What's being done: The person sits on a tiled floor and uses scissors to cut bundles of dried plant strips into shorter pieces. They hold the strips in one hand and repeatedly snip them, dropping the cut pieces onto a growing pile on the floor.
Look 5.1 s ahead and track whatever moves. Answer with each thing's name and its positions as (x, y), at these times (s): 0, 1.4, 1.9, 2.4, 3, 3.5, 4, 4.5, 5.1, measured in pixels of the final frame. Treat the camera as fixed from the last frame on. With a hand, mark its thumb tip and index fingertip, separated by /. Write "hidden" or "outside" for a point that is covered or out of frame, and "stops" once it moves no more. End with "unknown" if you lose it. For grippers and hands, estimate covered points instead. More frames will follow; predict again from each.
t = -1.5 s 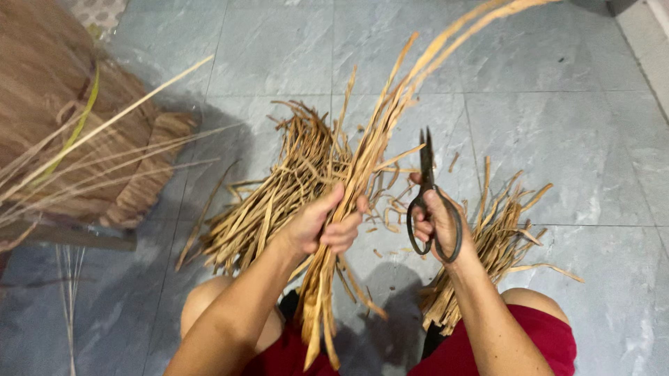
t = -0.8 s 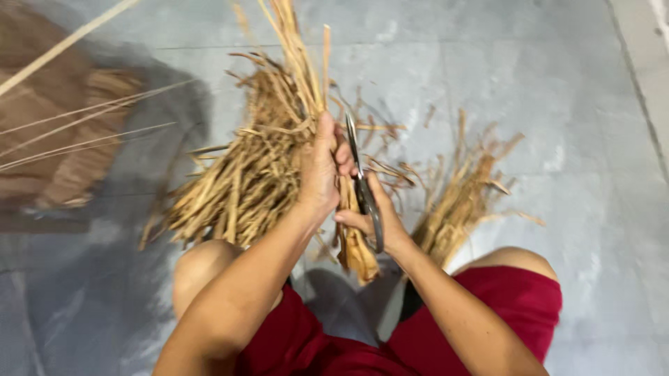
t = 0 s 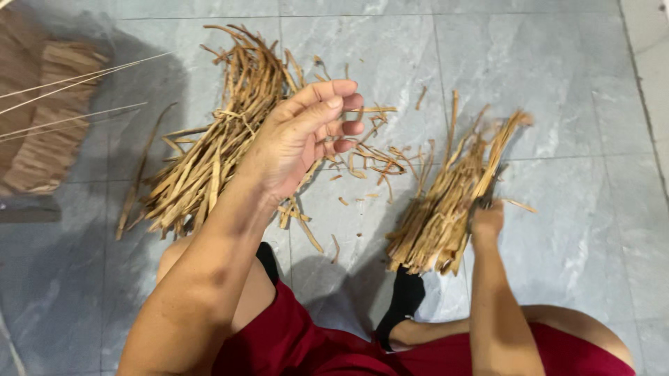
black-handled metal scissors: (488, 194) (492, 123) (465, 127) (463, 126) (463, 130) (455, 130) (423, 141) (403, 152) (379, 160)
bundle of dried plant strips: hidden hidden (296, 175) (265, 138) (144, 73) (198, 72) (287, 86) (328, 109) (335, 121)
left hand: (334, 101)/(351, 89) (292, 186)/(280, 179) (302, 198)/(286, 188) (263, 130)/(273, 129) (120, 37)/(144, 52) (196, 49)/(210, 65) (287, 69)/(290, 58) (342, 100)/(337, 87) (357, 120)/(369, 122)
right hand: (467, 199)/(485, 201) (485, 129)/(484, 117) (459, 130)/(460, 114) (454, 130)/(458, 113) (455, 136)/(457, 117) (447, 136)/(449, 118) (412, 143)/(416, 127) (391, 146)/(409, 129) (360, 177)/(378, 153)

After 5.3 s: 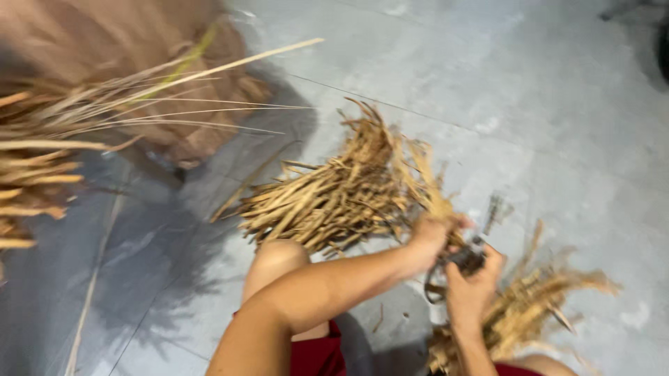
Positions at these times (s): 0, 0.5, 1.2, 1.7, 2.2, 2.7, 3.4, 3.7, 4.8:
black-handled metal scissors: (468, 254) (481, 259) (454, 253) (436, 276) (501, 281) (482, 266) (482, 270) (498, 280) (524, 288)
bundle of dried plant strips: (437, 209) (425, 193) (435, 212) (410, 182) (421, 169) (447, 198) (444, 200) (442, 200) (437, 196)
left hand: (458, 219)/(466, 224) (430, 164)/(435, 173) (450, 203)/(451, 219) (421, 149)/(421, 156) (437, 163)/(449, 170) (457, 204)/(440, 220) (458, 208)/(434, 229) (455, 207)/(448, 221) (453, 196)/(446, 213)
right hand: (452, 259)/(476, 243) (459, 265)/(480, 253) (437, 256)/(446, 247) (418, 274)/(427, 272) (477, 279)/(496, 256) (460, 280)/(493, 252) (461, 280)/(488, 254) (470, 282)/(495, 257) (491, 288)/(511, 264)

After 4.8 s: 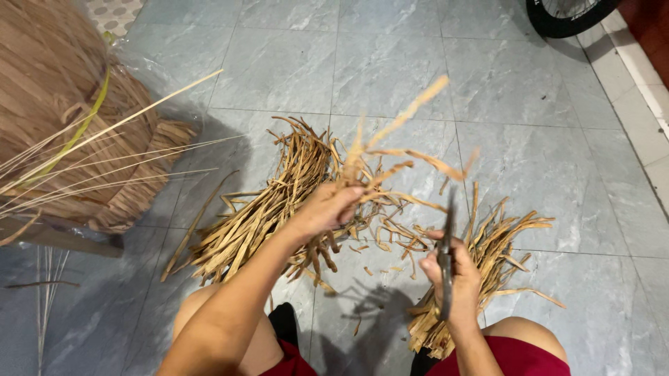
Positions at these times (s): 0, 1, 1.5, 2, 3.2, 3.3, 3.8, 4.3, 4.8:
black-handled metal scissors: (446, 251) (445, 248) (428, 227) (415, 234) (385, 279) (398, 283) (486, 291) (477, 319) (513, 302)
bundle of dried plant strips: (347, 193) (297, 197) (306, 205) (320, 194) (370, 242) (384, 246) (474, 281) (481, 286) hidden
left hand: (360, 189)/(361, 206) (301, 183)/(324, 199) (315, 193)/(335, 213) (331, 190)/(338, 200) (369, 192)/(383, 204) (391, 195)/(406, 207) (383, 193)/(393, 195) (283, 200)/(280, 200) (283, 271)/(261, 254)
right hand: (420, 260)/(431, 233) (446, 245)/(424, 232) (427, 225)/(407, 214) (404, 232)/(402, 219) (355, 288)/(373, 260) (373, 290)/(386, 266) (466, 297)/(489, 293) (466, 311)/(485, 319) (498, 298)/(513, 296)

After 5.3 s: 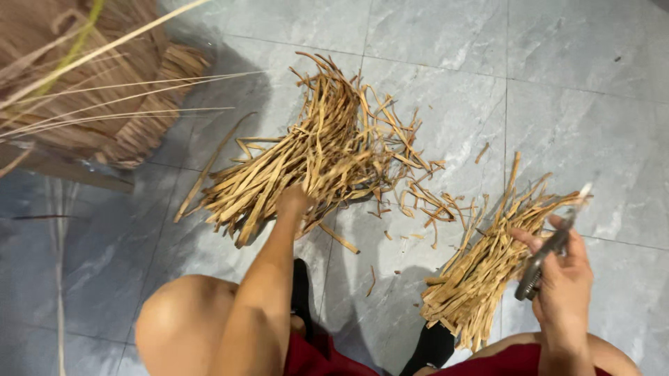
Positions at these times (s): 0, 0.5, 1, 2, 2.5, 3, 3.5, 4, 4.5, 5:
black-handled metal scissors: (552, 245) (486, 239) (487, 240) (499, 246) (495, 245) (463, 228) (471, 243) (520, 247) (459, 235) (462, 240)
bundle of dried plant strips: (319, 178) (333, 138) (347, 139) (401, 172) (404, 181) (426, 181) (407, 178) (400, 173) (404, 176) (420, 192)
left hand: (314, 203)/(302, 198) (328, 106)/(338, 112) (363, 114)/(369, 125) (420, 165)/(427, 168) (429, 185)/(431, 181) (447, 197)/(454, 196) (423, 163)/(428, 163) (421, 167)/(423, 166) (430, 177)/(436, 180) (443, 208)/(453, 208)
right hand: (538, 240)/(552, 219) (469, 239)/(483, 213) (480, 235)/(486, 213) (492, 242)/(500, 225) (474, 239)/(497, 223) (437, 237)/(460, 215) (463, 234)/(479, 219) (481, 237)/(511, 233) (431, 247)/(458, 233) (440, 243)/(461, 229)

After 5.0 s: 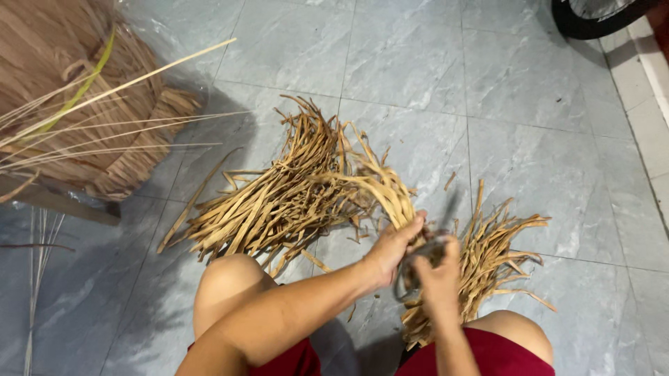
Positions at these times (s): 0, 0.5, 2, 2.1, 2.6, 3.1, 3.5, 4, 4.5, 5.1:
black-handled metal scissors: (434, 245) (407, 244) (451, 261) (449, 260) (438, 261) (466, 254) (452, 255) (453, 260) (457, 268) (469, 262)
bundle of dried plant strips: (395, 207) (379, 201) (378, 174) (384, 180) (389, 193) (392, 199) (390, 200) (387, 215) stops
left hand: (416, 220)/(425, 221) (397, 201)/(401, 207) (395, 173)/(407, 183) (400, 185)/(408, 195) (412, 206)/(414, 216) (411, 199)/(416, 223) (409, 206)/(378, 235) (419, 226)/(408, 220) (415, 231)/(401, 219) (412, 226)/(398, 213)
right hand: (415, 250)/(432, 236) (391, 250)/(402, 237) (428, 273)/(454, 236) (426, 274)/(447, 236) (417, 274)/(434, 243) (441, 270)/(462, 234) (431, 276)/(453, 238) (431, 271)/(448, 239) (434, 270)/(451, 239) (445, 270)/(453, 244)

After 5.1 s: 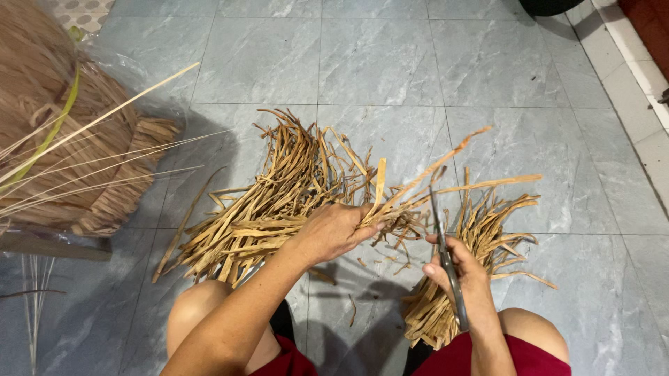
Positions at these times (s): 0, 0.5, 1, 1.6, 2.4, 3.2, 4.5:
black-handled metal scissors: (445, 256) (435, 262) (464, 243) (486, 246) (426, 266) (422, 233) (429, 229)
bundle of dried plant strips: (355, 221) (356, 225) (357, 234) (343, 210) (303, 185) (297, 192) (182, 171)
left hand: (383, 227)/(371, 216) (381, 236)/(373, 225) (380, 247)/(370, 234) (363, 216)/(361, 219) (317, 180)/(342, 185) (309, 188)/(338, 195) (133, 130)/(161, 125)
right hand: (422, 267)/(429, 239) (414, 271)/(420, 241) (438, 253)/(450, 223) (466, 248)/(474, 224) (413, 271)/(408, 250) (414, 235)/(403, 225) (412, 225)/(415, 227)

